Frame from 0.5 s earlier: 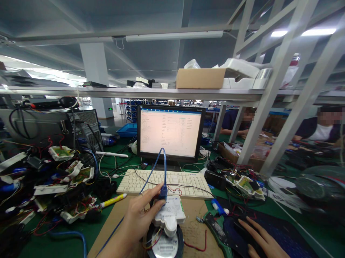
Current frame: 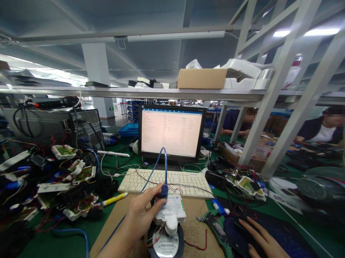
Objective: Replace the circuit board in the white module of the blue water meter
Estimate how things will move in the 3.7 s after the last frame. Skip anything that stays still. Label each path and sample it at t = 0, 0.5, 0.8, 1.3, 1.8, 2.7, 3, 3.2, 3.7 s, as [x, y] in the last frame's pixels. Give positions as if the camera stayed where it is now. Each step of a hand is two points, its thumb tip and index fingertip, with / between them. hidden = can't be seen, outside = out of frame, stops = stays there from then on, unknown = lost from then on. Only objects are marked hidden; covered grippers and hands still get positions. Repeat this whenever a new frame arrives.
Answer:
blue water meter: [167, 247] [167, 247] [165, 255] [154, 255] [132, 238] [142, 242] [123, 238] [119, 236] [117, 255]
blue cable with probe: [164, 191] [123, 179] [122, 195] [120, 227] hidden hidden hidden hidden hidden
white circuit board module: [171, 211] [171, 211] [171, 211] [172, 211] [198, 245] [182, 245] stops
green-handled wire stripper: [217, 231] [217, 231] [217, 231] [217, 231] [217, 231] outside outside [253, 253] outside
black computer mouse: hidden [259, 247] [265, 257] stops
left hand: [162, 200]/[164, 184] [126, 186]/[124, 172] [111, 211]/[120, 200] [140, 242]/[158, 248] [133, 238]/[128, 215] outside/[135, 216] outside/[117, 214] [113, 234]/[116, 220] [102, 242]/[118, 230]

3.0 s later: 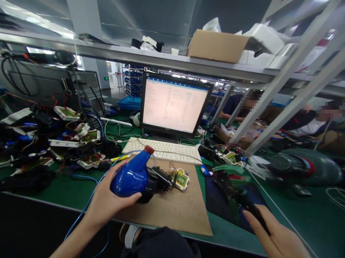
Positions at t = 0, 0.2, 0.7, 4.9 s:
blue water meter: [133, 178] [128, 179] [127, 189] hidden
green-handled wire stripper: [238, 196] [224, 194] [211, 200] [211, 200]
left hand: [140, 189]/[127, 163] [125, 175]/[124, 170] [115, 182]/[126, 178] unknown
right hand: [246, 215]/[244, 211] [227, 200]/[229, 198] [123, 211]/[136, 160] [220, 149]/[221, 139]

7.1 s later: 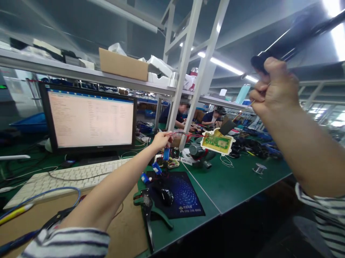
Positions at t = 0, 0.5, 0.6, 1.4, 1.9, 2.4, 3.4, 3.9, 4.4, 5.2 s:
blue water meter: [59, 219] [59, 219] [59, 219] [59, 219] [59, 219] [53, 251] [59, 249] [59, 248] [61, 249] [65, 246]
green-handled wire stripper: [149, 209] [149, 209] [149, 209] [149, 209] [149, 209] [149, 209] [112, 156] [94, 154] [119, 182] [149, 215]
white circuit board module: [217, 142] [201, 124] [195, 128] [123, 203] stops
black plastic battery holder: [286, 44] [285, 60] [280, 60] [80, 186] [69, 200] [65, 204] [64, 206] [61, 207] [60, 209] [70, 204]
left hand: [170, 133]/[172, 140] [153, 126]/[154, 127] [146, 130]/[147, 130] [38, 205]/[51, 191] [36, 204]/[55, 193] [56, 209]/[65, 190] [74, 220]/[70, 191] [73, 221]/[68, 193] [74, 219]/[68, 193] [77, 215]/[69, 191]
right hand: [265, 63]/[270, 66] [269, 74]/[279, 75] [252, 82]/[263, 84] [101, 195]/[90, 179] [95, 202]/[81, 195] [96, 212]/[85, 185] [108, 174]/[112, 179] [82, 181]/[89, 190] unknown

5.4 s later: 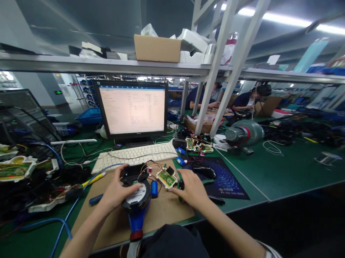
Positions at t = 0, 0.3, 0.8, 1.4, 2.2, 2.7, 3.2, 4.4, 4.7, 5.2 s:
white circuit board module: [167, 178] [165, 179] [166, 179] [166, 181] [168, 181] [166, 180] [166, 180] [165, 181] [166, 180] [182, 158]
left hand: [140, 182]/[128, 165] [140, 181]/[128, 165] [140, 181]/[128, 165] [139, 182]/[128, 165] [166, 168]/[165, 170] [166, 163]/[164, 168] [164, 165]/[163, 168] [159, 165]/[158, 168] [154, 162]/[155, 159] [154, 167]/[154, 154]
right hand: [173, 186]/[178, 172] [167, 173]/[168, 168] [165, 171]/[164, 166] [165, 170]/[165, 165] [170, 173]/[167, 167] [167, 171]/[167, 165] [166, 169]/[167, 162] [165, 170]/[166, 163] [163, 190]/[171, 164] [187, 146]/[182, 152]

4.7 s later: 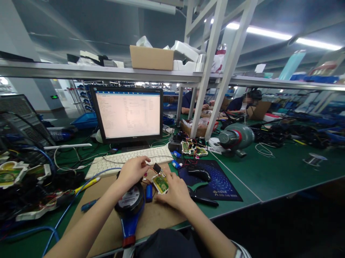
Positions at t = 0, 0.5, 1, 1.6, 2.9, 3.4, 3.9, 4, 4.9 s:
white circuit board module: [161, 183] [176, 161] [176, 143] [178, 130] [166, 139] [154, 142] [134, 157] [133, 162] [130, 177]
left hand: [148, 166]/[149, 163] [149, 170]/[149, 158] [165, 162]/[164, 156] [124, 164]/[120, 168] [127, 151]/[128, 164] [127, 171]/[123, 175] [127, 173]/[125, 173] [120, 171]/[120, 167] [127, 181]/[125, 169]
right hand: [157, 194]/[165, 167] [180, 149]/[176, 155] [183, 129]/[174, 136] [184, 124]/[174, 124] [175, 132]/[166, 137] [164, 133]/[155, 141] [139, 145]/[137, 155] [136, 150]/[136, 162] [128, 193]/[131, 173]

